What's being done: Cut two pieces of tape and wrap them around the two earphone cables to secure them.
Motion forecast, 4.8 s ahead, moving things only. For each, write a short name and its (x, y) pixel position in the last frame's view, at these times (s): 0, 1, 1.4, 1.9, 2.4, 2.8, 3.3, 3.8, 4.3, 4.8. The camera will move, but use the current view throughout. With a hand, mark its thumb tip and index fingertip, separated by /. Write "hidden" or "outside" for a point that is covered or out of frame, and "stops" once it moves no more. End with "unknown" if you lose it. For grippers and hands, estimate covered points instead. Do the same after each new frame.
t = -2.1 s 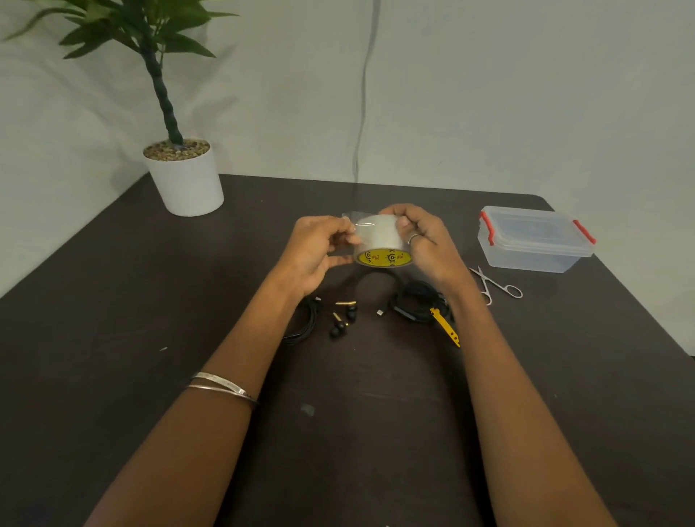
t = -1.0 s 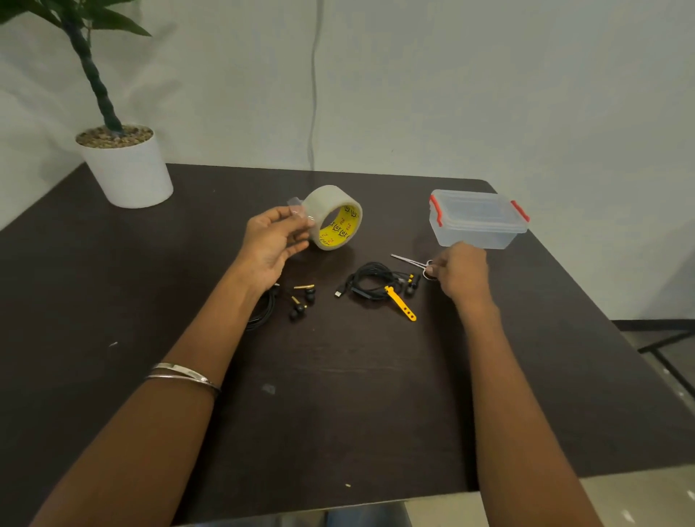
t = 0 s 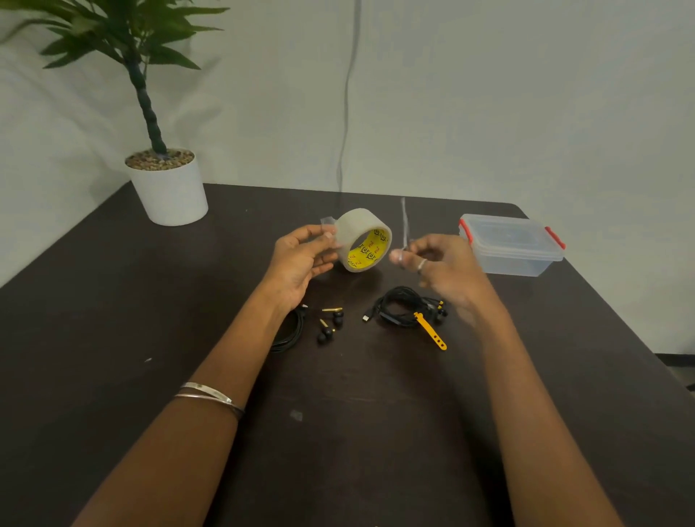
small metal scissors: (405, 234) (350, 269) (348, 268) (349, 264) (347, 261) (349, 258) (351, 257) (351, 257) (351, 254) (349, 250)
right hand: (389, 253)/(400, 260) (345, 268)/(352, 303) (343, 265)/(348, 301) (338, 265)/(347, 297) (336, 264)/(347, 292) (340, 254)/(348, 289) (342, 256)/(350, 287) (342, 257)/(351, 287) (341, 255)/(354, 282) (338, 250)/(349, 283)

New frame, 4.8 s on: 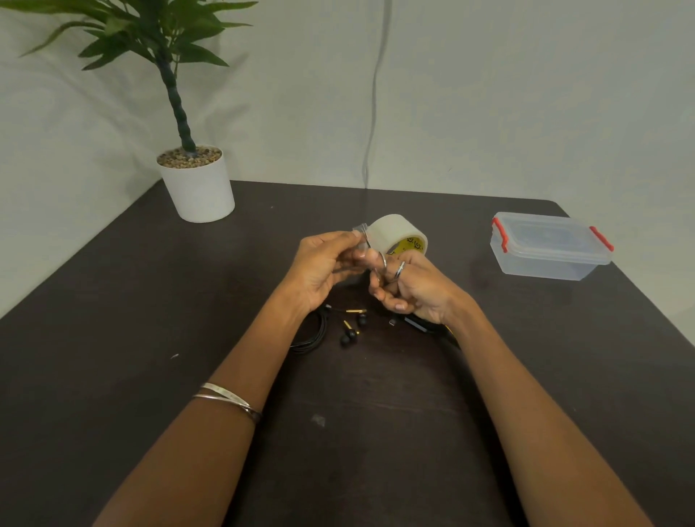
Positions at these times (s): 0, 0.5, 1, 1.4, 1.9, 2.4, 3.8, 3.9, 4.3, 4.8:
clear tape roll with yellow core: (396, 238) (397, 236) (395, 236) (395, 236) (392, 237) (393, 237) (327, 263) stops
small metal scissors: (377, 252) (374, 248) (374, 249) (371, 247) (367, 249) (368, 249) (436, 219) (459, 215) (535, 301) (528, 318)
small piece of clear tape: hidden hidden hidden hidden hidden hidden (344, 222) (344, 223) (359, 219) (416, 255)
left hand: (361, 237)/(368, 242) (361, 239)/(369, 240) (358, 238)/(367, 237) (358, 237)/(366, 237) (359, 239)/(366, 238) (358, 237)/(365, 236) (350, 236)/(351, 221) (349, 238)/(351, 220) (360, 233)/(365, 212) (391, 269)/(421, 247)
right hand: (365, 251)/(375, 285) (363, 240)/(366, 277) (367, 245)/(374, 280) (368, 244)/(372, 275) (367, 236)/(373, 278) (367, 243)/(376, 280) (417, 227)/(417, 224) (440, 226)/(438, 225) (539, 318)/(540, 318) (457, 257)/(457, 249)

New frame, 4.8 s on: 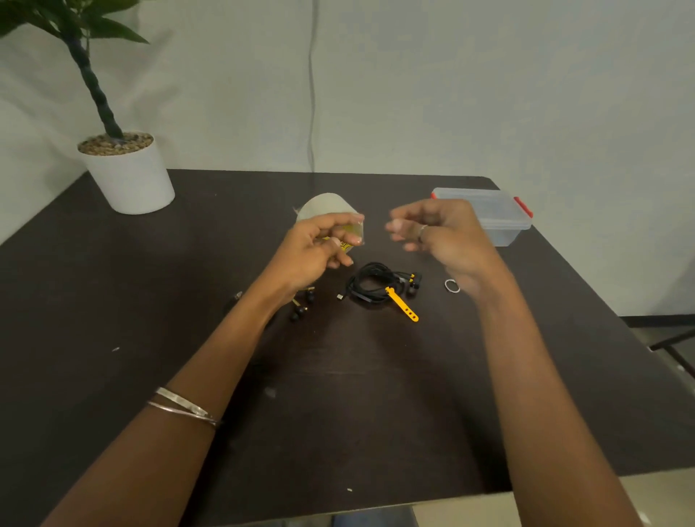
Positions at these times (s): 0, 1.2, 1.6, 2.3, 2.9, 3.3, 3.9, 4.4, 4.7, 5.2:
small piece of clear tape: (356, 228) (365, 228) (374, 208) (359, 227) (360, 226) (360, 230) (346, 223) (355, 228) (358, 236) (358, 236)
black earphones with yellow strap: (378, 285) (374, 286) (367, 266) (352, 267) (355, 269) (358, 269) (353, 265) (358, 265) stops
left hand: (333, 244)/(359, 220) (347, 265)/(350, 251) (352, 255)/(356, 252) (348, 245)/(352, 235) (352, 250)/(354, 237) (352, 248)/(357, 239) (340, 240)/(345, 236) (347, 236)/(334, 229) (354, 239)/(356, 226) (354, 244)/(354, 227)
right hand: (392, 227)/(392, 219) (373, 276)/(371, 192) (367, 252)/(398, 169) (356, 241)/(377, 188) (356, 241)/(393, 183) (356, 245)/(380, 204) (351, 246)/(344, 232) (357, 240)/(355, 226) (362, 240)/(357, 226) (365, 239)/(363, 237)

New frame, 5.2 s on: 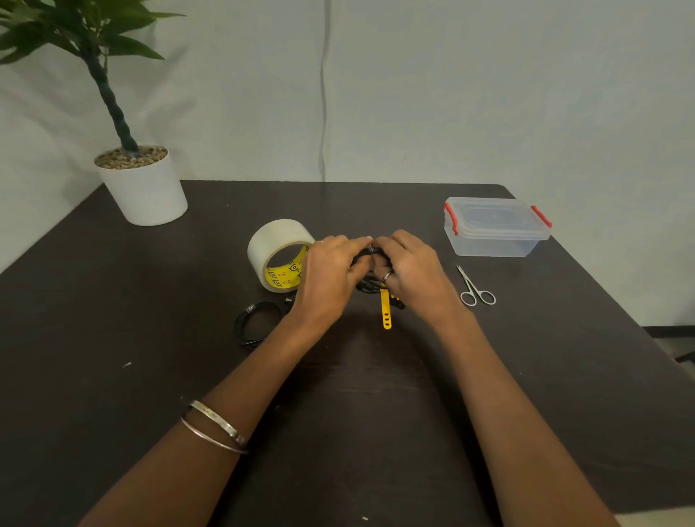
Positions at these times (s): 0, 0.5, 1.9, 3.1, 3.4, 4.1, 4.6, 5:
black earphones with yellow strap: (377, 278) (376, 279) (371, 288) (378, 293) (381, 294) (379, 295) (372, 323) (385, 324)
left hand: (368, 257)/(367, 239) (365, 254)/(360, 251) (363, 266)/(369, 273) (371, 265)/(374, 282) (369, 265)/(375, 270) (367, 264)/(373, 276) (336, 211)/(341, 212) (295, 258)/(270, 215)
right hand: (378, 251)/(376, 249) (377, 257)/(380, 258) (384, 264)/(370, 259) (376, 268)/(376, 254) (384, 267)/(378, 260) (379, 263)/(378, 261) (369, 288)/(376, 302) (394, 300)/(408, 313)

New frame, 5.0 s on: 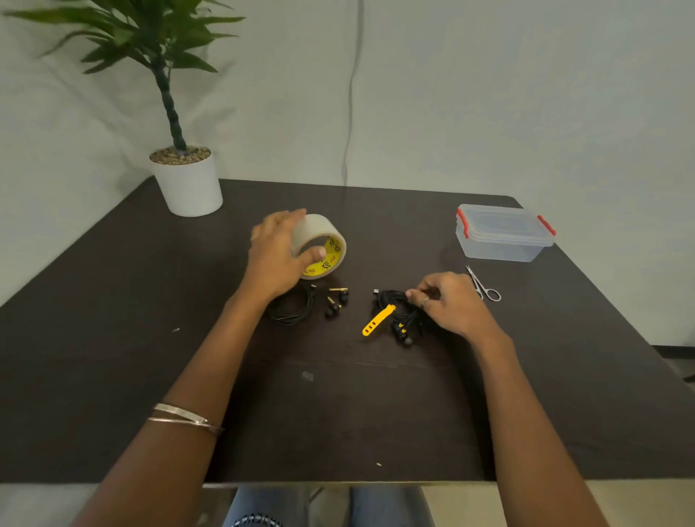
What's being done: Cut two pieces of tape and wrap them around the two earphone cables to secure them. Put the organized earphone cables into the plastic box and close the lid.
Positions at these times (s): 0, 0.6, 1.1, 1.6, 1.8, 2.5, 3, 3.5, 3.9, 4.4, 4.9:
clear tape roll with yellow core: (318, 246) (350, 235) (548, 268) (570, 311) stops
clear plastic box with red latches: (503, 241) (503, 241) (503, 241) (503, 241) (502, 240) (399, 219) (345, 247) (344, 248) (345, 248) (345, 243) (345, 241)
clear plastic lid: (505, 224) (505, 224) (505, 224) (505, 224) (503, 222) (400, 198) (345, 229) (343, 229) (341, 227) (398, 200) (419, 249)
left hand: (322, 249)/(301, 210) (339, 261)/(329, 203) (410, 264)/(419, 242) (431, 252)/(439, 249) (440, 235)/(447, 231) (363, 188)/(364, 186) (302, 219)/(301, 219) (278, 229)/(277, 222) (321, 266)/(294, 204) (321, 264)/(284, 208) (319, 268)/(293, 211)
right hand: (407, 291)/(420, 303) (368, 251)/(375, 193) (518, 306)/(540, 251) (571, 260)/(572, 263) (541, 225)/(552, 228) (434, 200)/(442, 223) (388, 222)/(382, 231) (399, 218)/(405, 221) (337, 257)/(340, 201) (370, 188)/(397, 187) (419, 237)/(443, 237)

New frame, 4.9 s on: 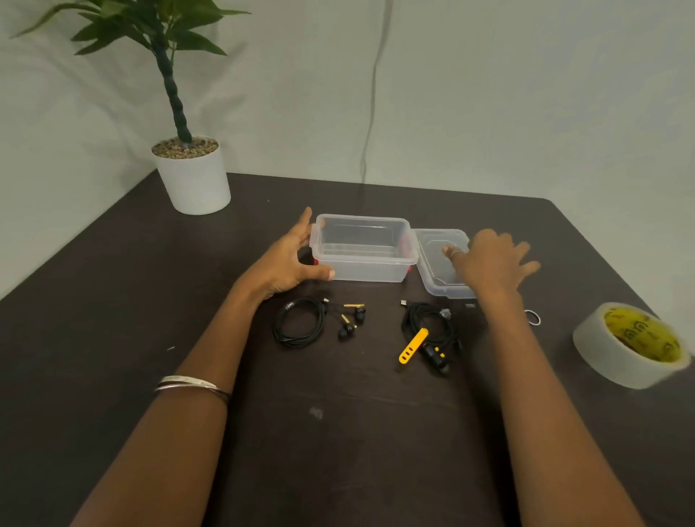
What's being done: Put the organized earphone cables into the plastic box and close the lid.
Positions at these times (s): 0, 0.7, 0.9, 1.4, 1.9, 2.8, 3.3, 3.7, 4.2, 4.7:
black earphones with yellow strap: (429, 331) (430, 330) (432, 325) (448, 214) (445, 219) (359, 242) (360, 249) (371, 248) (371, 248) hidden
black earphones with gold earbuds: (301, 322) (303, 320) (302, 323) (365, 204) (352, 244) (351, 265) hidden hidden hidden hidden
clear plastic lid: (447, 261) (459, 263) (459, 263) (459, 263) (459, 263) (459, 263) (459, 263) (459, 263) (461, 232) (364, 227)
left hand: (334, 279)/(307, 213) (300, 307)/(305, 293) (301, 300)/(305, 292) (358, 185)/(358, 177) (342, 226)/(341, 223) (317, 218)/(316, 225) (316, 218)/(314, 227) (291, 204)/(295, 208) (367, 195)/(373, 198) (316, 220)/(314, 219)
right hand: (447, 246)/(475, 246) (435, 310)/(421, 297) (446, 301)/(425, 297) (475, 187)/(455, 175) (464, 195)/(452, 182) (385, 224)/(384, 217) (380, 243)/(398, 228) (452, 228)/(470, 236) (430, 252)/(475, 216) (391, 261)/(355, 201)

